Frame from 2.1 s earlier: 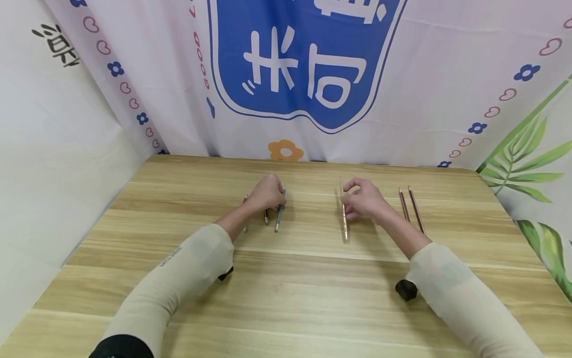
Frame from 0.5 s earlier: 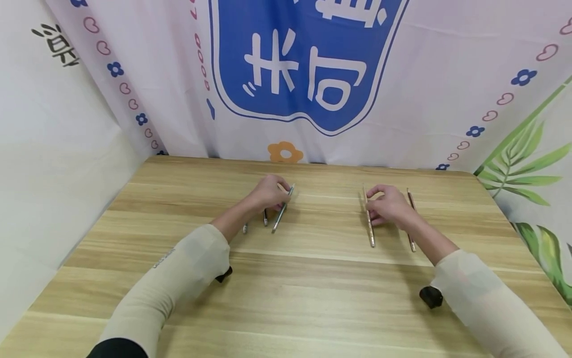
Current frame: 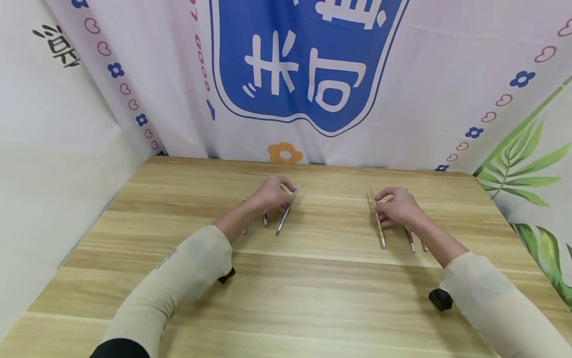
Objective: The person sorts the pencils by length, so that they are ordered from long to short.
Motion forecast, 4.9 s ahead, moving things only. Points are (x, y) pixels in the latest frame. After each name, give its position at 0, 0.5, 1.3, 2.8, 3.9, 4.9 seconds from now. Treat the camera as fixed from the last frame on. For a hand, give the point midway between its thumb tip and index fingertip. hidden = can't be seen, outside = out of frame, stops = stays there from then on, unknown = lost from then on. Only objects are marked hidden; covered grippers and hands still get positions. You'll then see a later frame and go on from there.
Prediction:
long yellow pencil: (377, 219) (386, 221) (391, 220) stops
medium teal pencil: (288, 210) (291, 210) (292, 210) (304, 212) (325, 216) (342, 221)
left hand: (286, 197) (289, 197) (291, 198) (302, 200) (322, 206) (339, 209)
right hand: (366, 204) (374, 206) (379, 207) (378, 210) (377, 209) (381, 205)

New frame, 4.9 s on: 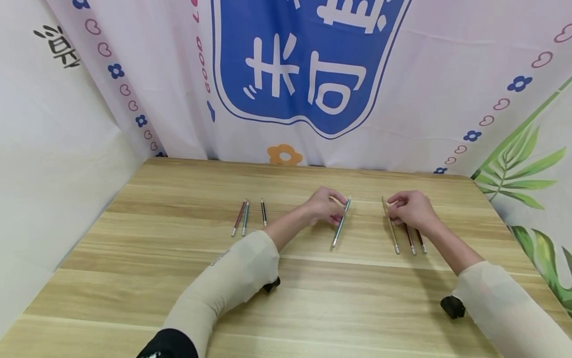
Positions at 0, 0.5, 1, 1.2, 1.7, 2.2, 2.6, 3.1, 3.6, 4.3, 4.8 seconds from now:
medium teal pencil: (341, 223) (350, 223) (355, 225) (359, 225) (366, 225) (371, 223) (374, 222) (374, 222) stops
left hand: (338, 210) (346, 212) (351, 214) (354, 214) (360, 213) (364, 210) stops

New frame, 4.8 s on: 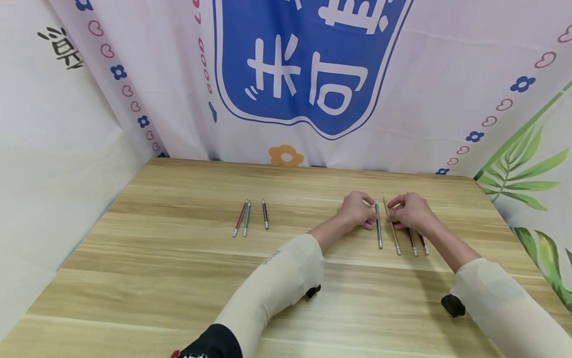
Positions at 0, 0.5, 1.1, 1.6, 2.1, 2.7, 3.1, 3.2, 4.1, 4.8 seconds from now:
left hand: (368, 211) (359, 209) (343, 204) (317, 200) (291, 199) (268, 198) (256, 194) (252, 192) (231, 189) (224, 197)
right hand: (378, 213) (378, 213) (382, 205) (367, 204) (350, 206) (331, 205) (322, 205) (319, 205) (298, 204) (265, 207)

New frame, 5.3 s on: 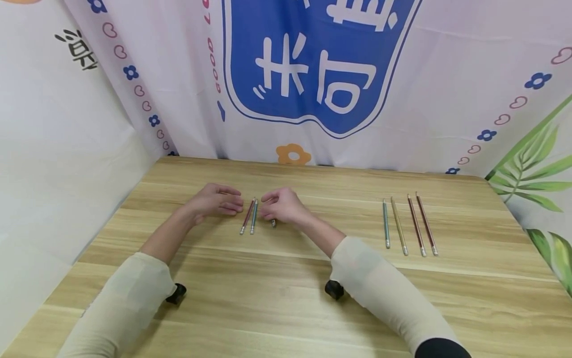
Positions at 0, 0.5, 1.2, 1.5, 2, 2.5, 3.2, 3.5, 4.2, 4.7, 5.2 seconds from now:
short red pencil: (247, 217) (247, 217) (241, 216) (238, 216) (238, 216) (238, 214) (243, 208) (253, 204) (274, 201) (282, 201) (301, 202)
left hand: (232, 196) (230, 195) (219, 191) (214, 190) (214, 194) (215, 194) (222, 193) (233, 191) (256, 189) (264, 190) (262, 189)
right hand: (253, 205) (244, 205) (236, 210) (230, 211) (231, 212) (228, 210) (234, 205) (240, 200) (260, 194) (269, 194) (290, 195)

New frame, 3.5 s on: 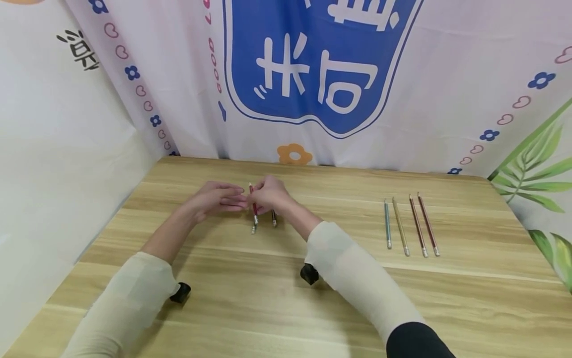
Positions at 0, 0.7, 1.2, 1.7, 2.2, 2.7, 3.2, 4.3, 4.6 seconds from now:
short red pencil: (254, 204) (274, 202) (282, 202) (301, 202) (327, 204) (346, 206) (357, 208) (371, 214) (373, 216)
short teal pencil: (254, 224) (254, 224) (254, 224) (254, 224) (254, 224) (254, 224) (260, 217) (261, 213) (269, 209)
left hand: (234, 191) (256, 189) (265, 190) (263, 189) (251, 193) (249, 202) (249, 205) (255, 200) (262, 196)
right hand: (241, 200) (261, 194) (270, 195) (291, 195) (317, 197) (336, 199) (348, 202) (361, 206) (361, 206)

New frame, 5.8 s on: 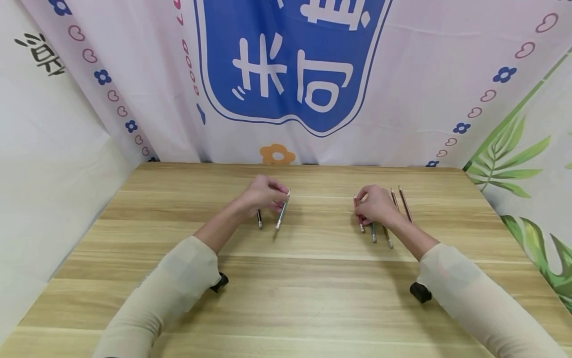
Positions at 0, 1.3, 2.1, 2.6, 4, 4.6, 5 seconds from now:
short teal pencil: (282, 211) (300, 213) (320, 216) (328, 216) (342, 214) stops
left hand: (280, 198) (297, 202) (316, 205) (323, 204) (335, 203) stops

